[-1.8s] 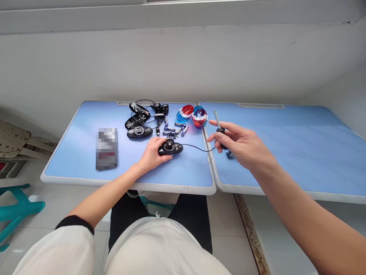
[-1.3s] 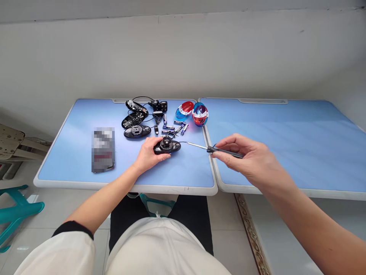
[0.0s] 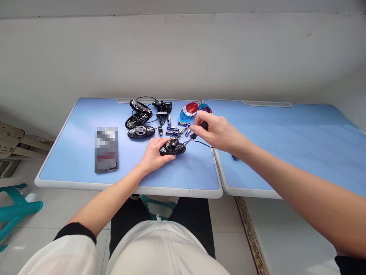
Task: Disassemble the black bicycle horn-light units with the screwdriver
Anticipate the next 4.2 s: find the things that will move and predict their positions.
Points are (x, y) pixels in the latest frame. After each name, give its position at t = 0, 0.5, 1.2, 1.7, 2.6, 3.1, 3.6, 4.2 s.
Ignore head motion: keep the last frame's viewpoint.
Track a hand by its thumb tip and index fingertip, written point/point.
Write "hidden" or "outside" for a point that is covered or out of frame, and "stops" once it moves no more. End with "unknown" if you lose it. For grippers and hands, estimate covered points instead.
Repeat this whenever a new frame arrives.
black-handled screwdriver: (197, 133) (197, 132) (196, 134) (196, 134) (200, 137) (200, 138) (198, 139) (202, 140)
right hand: (191, 129)/(200, 130) (191, 135)/(196, 131) (191, 132)/(197, 132) (192, 139)/(197, 133) (193, 135)/(203, 134) (194, 136)/(205, 137) (196, 142)/(199, 137) (196, 141)/(204, 141)

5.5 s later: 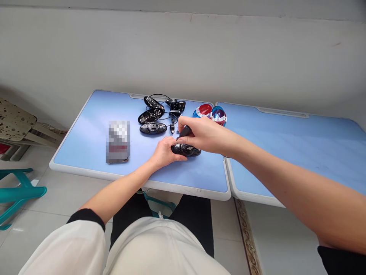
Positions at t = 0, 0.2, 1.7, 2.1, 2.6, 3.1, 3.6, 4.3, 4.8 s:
black-handled screwdriver: (183, 134) (181, 133) hidden hidden (182, 135) (180, 134) (209, 125) (235, 145) (228, 138)
right hand: (178, 141)/(183, 136) (172, 135)/(181, 137) (174, 136)/(176, 134) (177, 137)/(177, 135) (178, 139)/(177, 136) (177, 141)/(180, 139) (207, 135)/(205, 132) (232, 143)/(237, 147) (223, 138)/(228, 139)

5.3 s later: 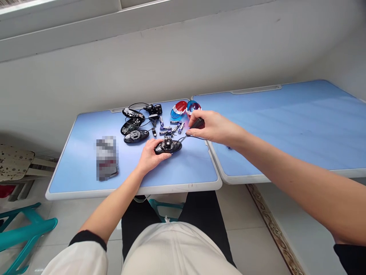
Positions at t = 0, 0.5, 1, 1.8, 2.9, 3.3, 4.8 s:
black-handled screwdriver: (192, 129) (188, 130) (187, 132) (177, 134) (170, 129) (172, 127) hidden
right hand: (189, 133)/(191, 130) (186, 133)/(187, 130) (184, 136)/(186, 132) (171, 138)/(177, 136) (166, 135)/(170, 132) (167, 134)/(170, 131) unknown

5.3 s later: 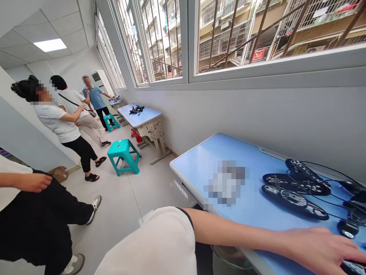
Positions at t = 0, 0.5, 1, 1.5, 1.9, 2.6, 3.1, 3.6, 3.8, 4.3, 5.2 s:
black oval horn-light base: (355, 268) outside outside outside outside outside outside outside outside outside outside

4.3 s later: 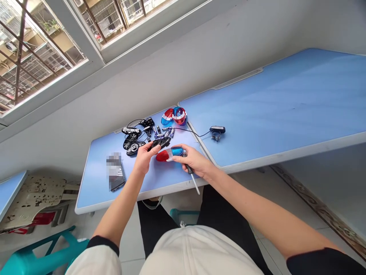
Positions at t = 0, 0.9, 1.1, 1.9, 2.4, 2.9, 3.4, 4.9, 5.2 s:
black-handled screwdriver: (190, 171) (196, 152) (196, 154) (192, 169) (189, 167) (188, 166) (186, 166) (188, 168) (188, 171)
black oval horn-light base: (160, 143) (160, 144) (160, 145) (163, 147) (164, 150) (165, 151) (170, 152) (167, 154) (163, 157)
red and blue translucent cover: (171, 154) (184, 136) stops
left hand: (161, 146)/(162, 145) (163, 148)/(161, 142) (161, 148)/(162, 146) (163, 151)/(162, 146) (165, 155)/(163, 146) (169, 158)/(164, 143) (172, 150)/(175, 152) (160, 159)/(161, 152) (153, 158)/(155, 158)
right hand: (170, 157)/(173, 149) (183, 138)/(188, 136) (185, 137)/(193, 132) (182, 148)/(182, 150) (178, 148)/(178, 149) (174, 150)/(178, 151) (173, 151)/(176, 152) (171, 148)/(178, 153) (170, 156)/(177, 157)

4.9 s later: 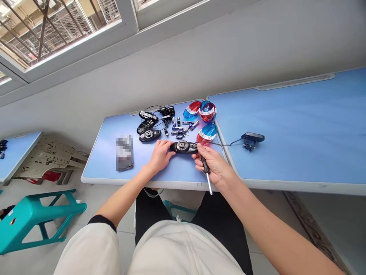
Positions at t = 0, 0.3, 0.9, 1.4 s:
left hand: (174, 151)/(176, 144) (168, 148)/(169, 149) (167, 151)/(167, 152) (168, 153)/(165, 153)
right hand: (192, 143)/(197, 149) (189, 151)/(195, 154) stops

